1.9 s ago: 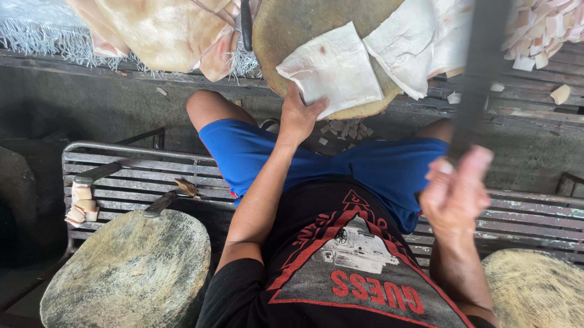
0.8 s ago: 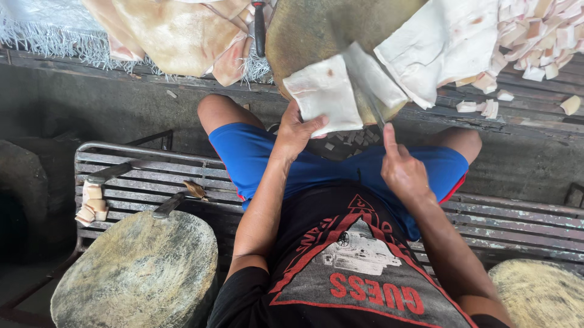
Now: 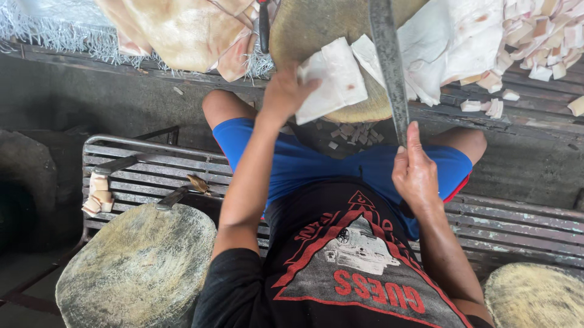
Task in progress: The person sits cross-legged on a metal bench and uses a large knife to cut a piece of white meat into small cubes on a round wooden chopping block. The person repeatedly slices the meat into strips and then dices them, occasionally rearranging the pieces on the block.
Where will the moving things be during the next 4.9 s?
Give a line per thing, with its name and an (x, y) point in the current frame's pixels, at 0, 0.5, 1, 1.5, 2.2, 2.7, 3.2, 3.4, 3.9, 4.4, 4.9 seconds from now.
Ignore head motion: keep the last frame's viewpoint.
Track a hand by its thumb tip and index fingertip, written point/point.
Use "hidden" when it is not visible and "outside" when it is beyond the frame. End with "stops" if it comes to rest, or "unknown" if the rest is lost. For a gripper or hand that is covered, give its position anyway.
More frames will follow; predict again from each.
large machete knife: (391, 73) (351, 82) (350, 85) (378, 64) (494, 65) (353, 76) (343, 82) (352, 95) (463, 81) (456, 85) (416, 80)
small square piece of white meat: (332, 80) (330, 86) (321, 96) (334, 79) (334, 80) (329, 85) (331, 86) (332, 94) (373, 71) (397, 66) (330, 24)
left hand: (318, 81)/(297, 65) (307, 89)/(294, 76) (303, 95)/(294, 81) (318, 82)/(303, 64) (314, 78)/(302, 63) (310, 81)/(304, 73) (310, 94)/(296, 68) (317, 104)/(313, 63) (338, 85)/(389, 42) (370, 65)/(398, 34) (311, 30)/outside
right hand: (402, 151)/(417, 121) (380, 151)/(381, 118) (381, 152)/(383, 121) (394, 144)/(403, 114) (439, 147)/(476, 130) (380, 145)/(383, 117) (371, 152)/(371, 123) (381, 154)/(387, 121) (440, 154)/(466, 127) (436, 153)/(460, 127) (426, 158)/(439, 130)

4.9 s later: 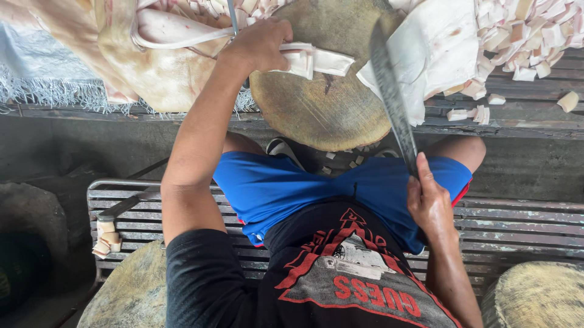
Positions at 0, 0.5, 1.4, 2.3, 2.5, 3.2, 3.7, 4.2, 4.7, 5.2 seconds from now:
large machete knife: (394, 105) (505, 52) (452, 82) (417, 94) (493, 99) (412, 98) (437, 91) (452, 100) (447, 102) (394, 112)
small square piece of white meat: (303, 60) (282, 51) (285, 50) (304, 86) stops
strip of white meat: hidden hidden hidden (382, 113) (378, 113) (379, 114) (383, 112) (392, 106) (395, 101) (395, 101)
left hand: (285, 68)/(285, 38) (262, 40)/(261, 19) (265, 26)/(256, 22) (357, 130)/(360, 109) (351, 136)/(352, 108) (359, 126)/(359, 110) (367, 123)/(365, 109) (374, 118)/(370, 104) (375, 124)/(362, 100) (315, 81)/(321, 54)
right hand: (414, 180)/(423, 153) (493, 113)/(513, 86) (437, 140)/(462, 109) (425, 169)/(441, 143) (452, 174)/(485, 160) (426, 172)/(438, 143) (435, 175)/(455, 151) (435, 177)/(459, 155) (424, 184)/(446, 163) (412, 190)/(422, 162)

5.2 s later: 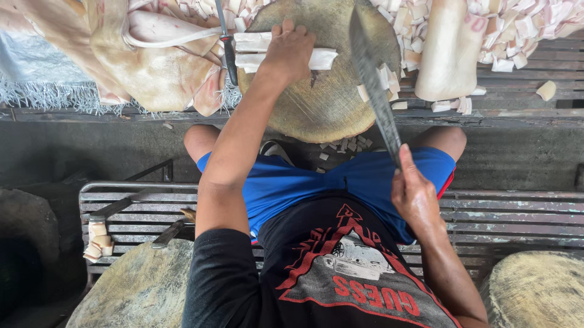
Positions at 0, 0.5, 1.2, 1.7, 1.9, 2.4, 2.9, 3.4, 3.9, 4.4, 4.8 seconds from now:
large machete knife: (378, 98) (409, 73) (486, 79) (440, 75) (395, 85) (426, 82) (435, 82) (385, 85) (351, 118) (408, 72) (420, 76)
small square piece of white meat: (255, 55) (255, 55) (255, 55) (255, 55) (255, 55) (255, 55) (255, 55) (255, 55) (280, 55) (281, 68) (315, 77)
strip of white meat: (319, 59) (287, 21) (367, 93) (350, 100) (351, 101) (363, 90) (363, 90) (363, 90) (363, 90) hidden hidden
left hand: (302, 73)/(306, 46) (288, 3)/outside (357, 115)/(354, 85) (310, 118)/(324, 105) (311, 116)/(324, 109) (319, 112)/(331, 106) (325, 107)/(336, 101) (325, 106)/(336, 101) (277, 67)/(260, 34) (277, 89)/(270, 74) (293, 75)/(292, 70)
right hand: (399, 174)/(408, 146) (419, 146)/(429, 118) (438, 157)/(473, 141) (417, 156)/(435, 131) (411, 159)/(420, 131) (422, 162)/(439, 137) (415, 161)/(437, 141) (395, 171)/(403, 144) (395, 179)/(393, 153) (419, 145)/(426, 117) (422, 149)/(437, 119)

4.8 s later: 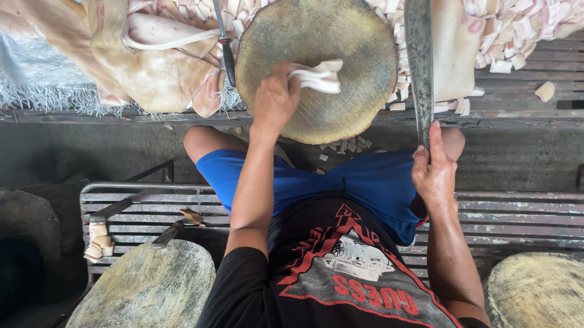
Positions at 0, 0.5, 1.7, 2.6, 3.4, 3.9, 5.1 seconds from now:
large machete knife: (421, 77) (409, 87) (357, 118) (416, 91) (439, 82) (433, 80) (388, 86)
small square piece of white meat: (316, 78) (310, 78) (291, 86) (294, 78) stops
strip of white meat: hidden (303, 38) (325, 64) (366, 66) (352, 96) (358, 92) (365, 87)
thin strip of white meat: hidden hidden (317, 105) (281, 81) (281, 81) (281, 81) (278, 76)
left hand: (294, 76)/(293, 71) (304, 58)/(309, 34) (299, 117)/(308, 105) (347, 82)/(354, 59) (330, 117)/(331, 88) (336, 106)/(340, 93) (282, 99)/(268, 68)
right hand: (423, 150)/(438, 121) (414, 157)/(426, 128) (416, 178)/(403, 148) (417, 158)/(434, 131) (429, 156)/(449, 131) (418, 158)/(437, 138) (405, 166)/(416, 138)

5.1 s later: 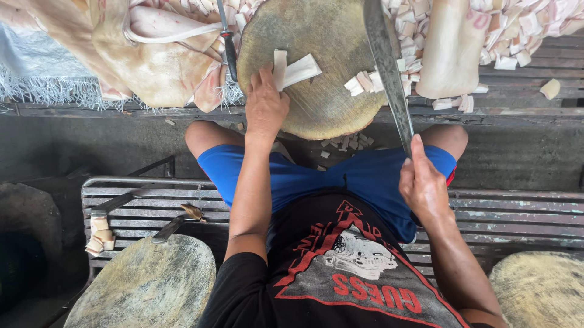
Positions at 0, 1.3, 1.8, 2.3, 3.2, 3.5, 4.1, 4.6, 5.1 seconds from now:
large machete knife: (391, 82) (438, 77) (387, 92) (372, 89) (464, 79) (388, 90) (406, 81) (424, 85) (388, 88)
small square piece of white meat: (297, 71) (297, 71) (297, 71) (297, 71) (373, 93) (361, 96) (357, 98) (361, 94) (360, 95)
thin strip of white meat: (279, 71) (363, 85) (367, 83) (369, 79) hidden hidden hidden hidden hidden
left hand: (284, 95)/(269, 63) (336, 91)/(338, 83) (347, 88)/(348, 81) (349, 88)/(347, 79) (364, 109)/(364, 82) (341, 119)/(341, 93) (333, 114)/(341, 104) (336, 109)/(341, 102) (336, 108)/(335, 100)
right hand: (406, 164)/(417, 135) (426, 153)/(444, 131) (408, 159)/(416, 131) (399, 166)/(404, 137) (449, 156)/(473, 130) (410, 167)/(416, 138) (419, 165)/(431, 139) (417, 164)/(435, 143) (401, 171)/(407, 143)

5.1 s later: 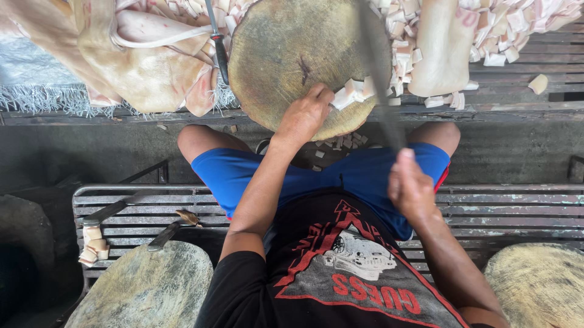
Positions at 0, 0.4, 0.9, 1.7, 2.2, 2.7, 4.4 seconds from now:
large machete knife: (381, 87) (364, 102) (408, 74) (465, 71) (467, 63) (489, 62) (477, 78)
large sheet of white pork skin: (443, 50) (443, 50) (443, 50) (443, 50) (450, 24) outside (401, 11)
left hand: (330, 108)/(329, 100) (315, 101)/(317, 93) (324, 74)/(329, 58) (420, 75)/(431, 58) outside outside outside
right hand: (397, 170)/(402, 142) (398, 177)/(401, 152) (406, 138)/(421, 107) (438, 135)/(466, 106) (437, 122)/(463, 96) (454, 114)/(487, 86) (450, 129)/(479, 98)

